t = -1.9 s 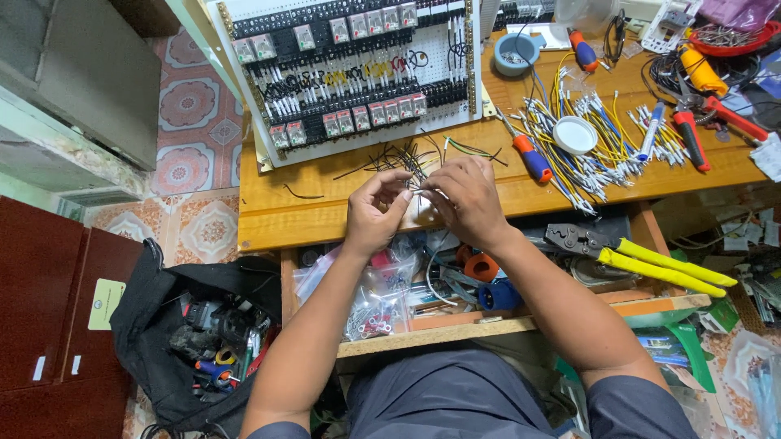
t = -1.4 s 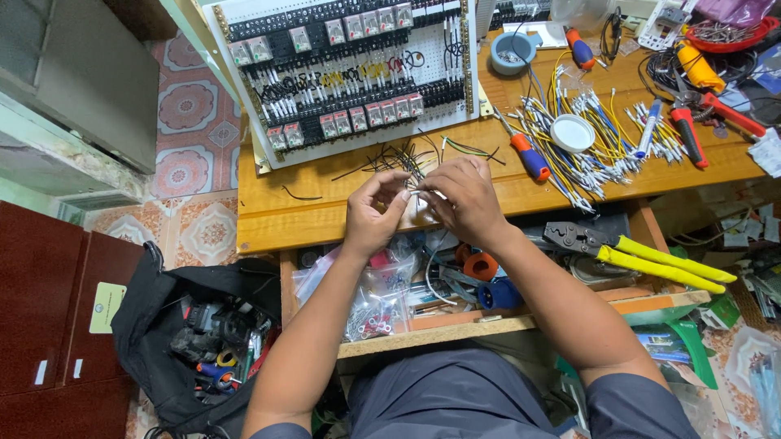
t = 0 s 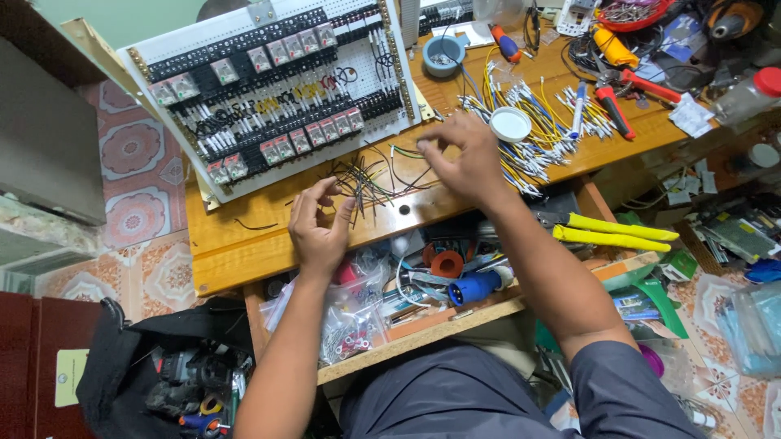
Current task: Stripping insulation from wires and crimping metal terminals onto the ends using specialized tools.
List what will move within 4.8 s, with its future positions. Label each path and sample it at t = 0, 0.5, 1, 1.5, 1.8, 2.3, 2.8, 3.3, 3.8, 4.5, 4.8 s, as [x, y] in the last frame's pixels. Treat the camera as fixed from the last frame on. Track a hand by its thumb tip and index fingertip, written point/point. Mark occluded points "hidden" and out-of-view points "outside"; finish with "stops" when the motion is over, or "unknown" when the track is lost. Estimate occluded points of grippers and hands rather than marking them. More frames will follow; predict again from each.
short black wire: [342, 195] [323, 194] [320, 188] [325, 183] [325, 180] [297, 195] [295, 200] [298, 201] [290, 194] [275, 183] [323, 192]
left hand: [352, 198]/[334, 180] [329, 193]/[325, 183] [321, 191]/[315, 181] [323, 190]/[320, 181] [321, 188]/[319, 180] [280, 207]/[289, 197] [289, 211]/[285, 205] [287, 203]/[284, 208] [234, 189]/[246, 177] [263, 184]/[260, 176] [316, 189]/[315, 182]
right hand: [424, 145]/[423, 140] [469, 145]/[476, 159] [557, 113]/[564, 122] [607, 111]/[625, 118] [599, 107]/[625, 116] [538, 136]/[541, 126] [422, 201]/[417, 188] [372, 208]/[368, 200] [384, 191]/[381, 185] [385, 186]/[380, 165] [387, 179]/[380, 170]

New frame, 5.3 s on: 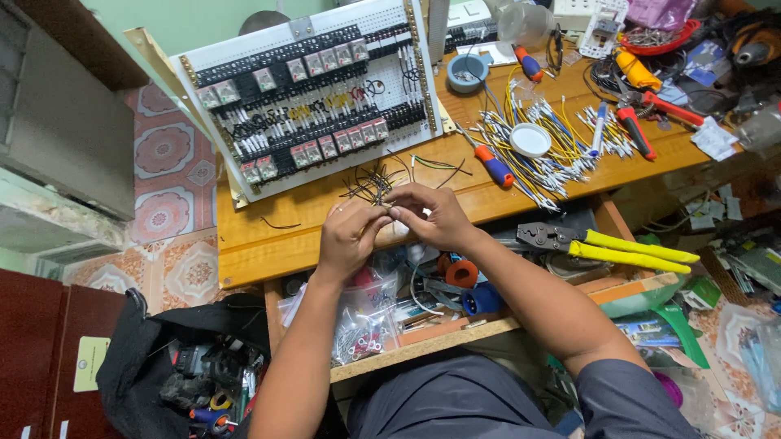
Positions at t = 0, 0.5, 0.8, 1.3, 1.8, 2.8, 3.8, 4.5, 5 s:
red-handled wire stripper pliers: [635, 107] [635, 107] [643, 101] [633, 108] [693, 79] [421, 147] [386, 211] stops
short black wire: [388, 210] [368, 204] [364, 196] [359, 194] [358, 194] [349, 191] [353, 205] stops
left hand: [390, 217]/[388, 213] [364, 205]/[365, 203] [359, 201]/[362, 193] [356, 200]/[358, 194] [355, 199]/[358, 194] [343, 193]/[350, 189] [360, 200]/[363, 201] [360, 202]/[362, 205] [363, 204]/[368, 212]
right hand: [392, 208]/[386, 198] [509, 94]/[512, 80] [619, 110]/[663, 78] [625, 125]/[663, 91] [685, 88]/[716, 67] [440, 163]/[418, 134] [386, 238]/[372, 193] [388, 234]/[372, 192] [394, 235]/[376, 196]

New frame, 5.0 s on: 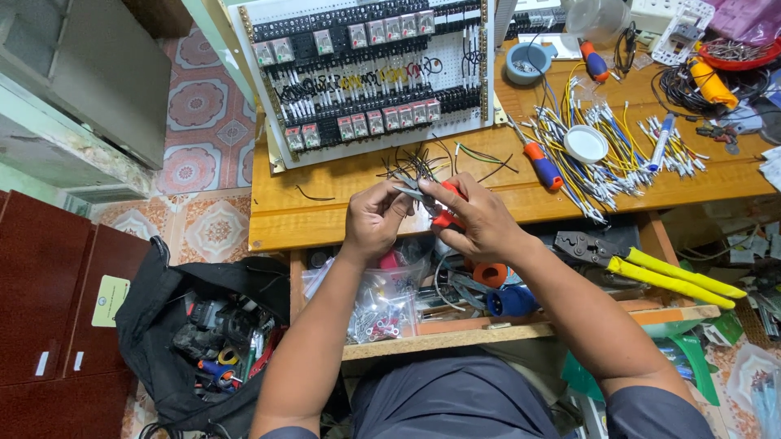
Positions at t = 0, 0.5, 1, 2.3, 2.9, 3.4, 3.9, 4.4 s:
red-handled wire stripper pliers: [439, 204] [436, 213] [341, 208] [678, 109] [713, 145] [717, 152] stops
short black wire: [408, 190] [408, 189] hidden [386, 176] [386, 175] [378, 171] [383, 174] [387, 174]
left hand: [412, 191]/[415, 200] [405, 190]/[414, 184] [371, 192]/[376, 177] [386, 180]/[385, 178] [379, 179]/[381, 171] [374, 175]/[375, 169] [376, 175]/[381, 172] [380, 176]/[385, 173]
right hand: [435, 227]/[425, 184] [434, 234]/[422, 181] [343, 230]/[320, 184] [653, 130]/[688, 89] [692, 152]/[734, 131] [540, 103]/[545, 96] [492, 199]/[494, 194] [513, 175]/[508, 166]

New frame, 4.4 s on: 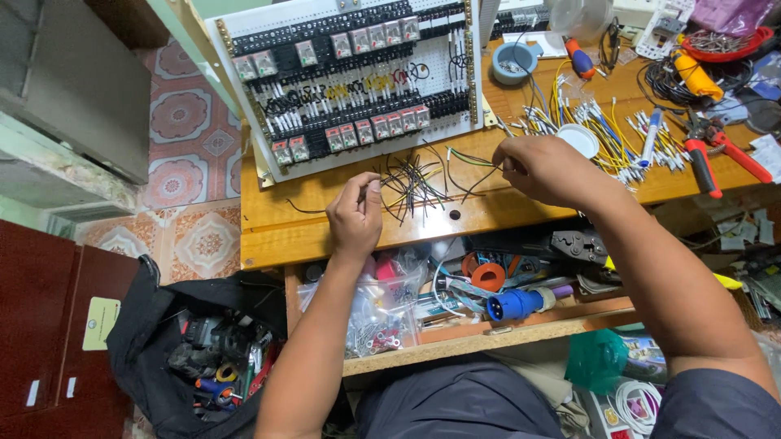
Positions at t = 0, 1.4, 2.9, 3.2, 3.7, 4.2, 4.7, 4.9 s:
yellow-handled crimping tool: [598, 252] [598, 252] [598, 252] [638, 265] [642, 247] [582, 170] [507, 194] [501, 194]
short black wire: [379, 179] [427, 205] [426, 208] [419, 201] [409, 198] [404, 202] [408, 207] [405, 210]
left hand: [373, 182]/[378, 179] [424, 209]/[431, 205] [420, 213]/[422, 197] [417, 209]/[419, 192] [406, 205]/[408, 187] [402, 208]/[402, 190] [408, 215]/[412, 201] [410, 217]/[415, 203]
right hand: [507, 175]/[502, 165] [433, 196]/[430, 192] [592, 205]/[596, 191] [653, 294]/[655, 249] [642, 270]/[634, 252] [570, 204]/[581, 210] [531, 223]/[500, 168] [527, 220]/[494, 166]

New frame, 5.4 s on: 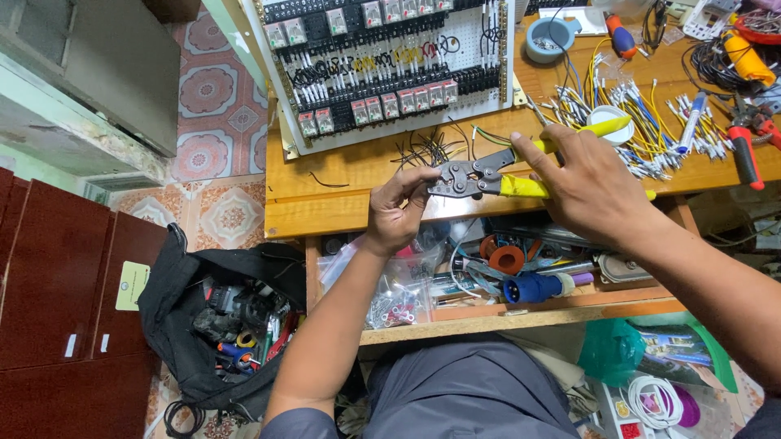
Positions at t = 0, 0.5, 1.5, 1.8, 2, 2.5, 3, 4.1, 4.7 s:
yellow-handled crimping tool: [522, 169] [522, 170] [510, 156] [519, 164] [516, 171] [537, 202] [654, 242] [639, 252] [676, 258]
short black wire: [425, 183] [423, 181] [406, 169] [418, 177] [415, 178] [426, 183] [427, 177] [408, 166] [439, 182]
left hand: [428, 187]/[436, 174] [428, 182]/[437, 168] [410, 171]/[411, 150] [425, 182]/[427, 159] [423, 182]/[427, 160] [436, 195]/[437, 163] [426, 181]/[428, 179] [404, 166]/[408, 164] [418, 176]/[420, 173]
right hand: [546, 176]/[517, 136] [534, 175]/[533, 142] [551, 176]/[546, 145] [552, 174]/[558, 154] [547, 186]/[548, 167] [571, 229]/[549, 184] [678, 279]/[663, 231] [644, 278]/[665, 241] [474, 195]/[473, 178]

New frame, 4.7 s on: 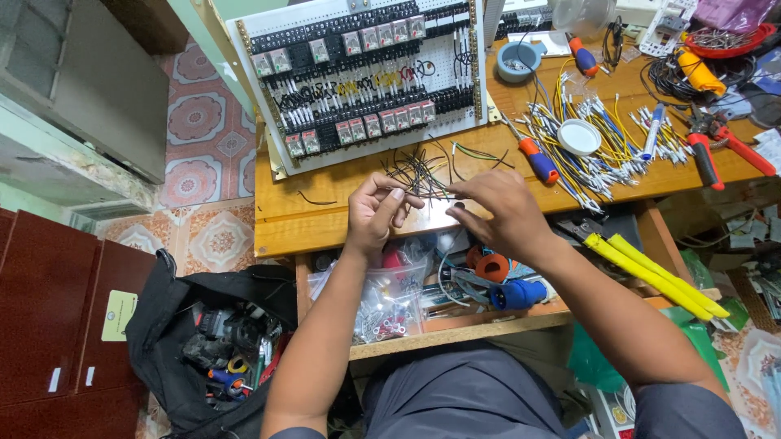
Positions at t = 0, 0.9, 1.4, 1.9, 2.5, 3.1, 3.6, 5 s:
short black wire: [421, 195] [440, 206] [444, 211] [426, 196] [425, 190] [418, 191] [417, 188] [430, 205]
white sleeve tubing: [439, 273] [439, 273] [439, 273] [439, 273] [438, 267] [429, 246] [444, 238] [441, 219]
left hand: [401, 190]/[403, 187] [434, 211]/[436, 206] [437, 214]/[438, 210] [422, 199]/[425, 197] [421, 196]/[428, 186] [412, 190]/[421, 182] [410, 191]/[417, 183] [426, 208]/[429, 211]
right hand: [454, 205]/[452, 190] [447, 197]/[457, 195] [447, 206]/[457, 202] [483, 204]/[484, 193] [458, 291]/[468, 299] [442, 212]/[430, 194] [442, 187]/[438, 180] [437, 204]/[433, 202]

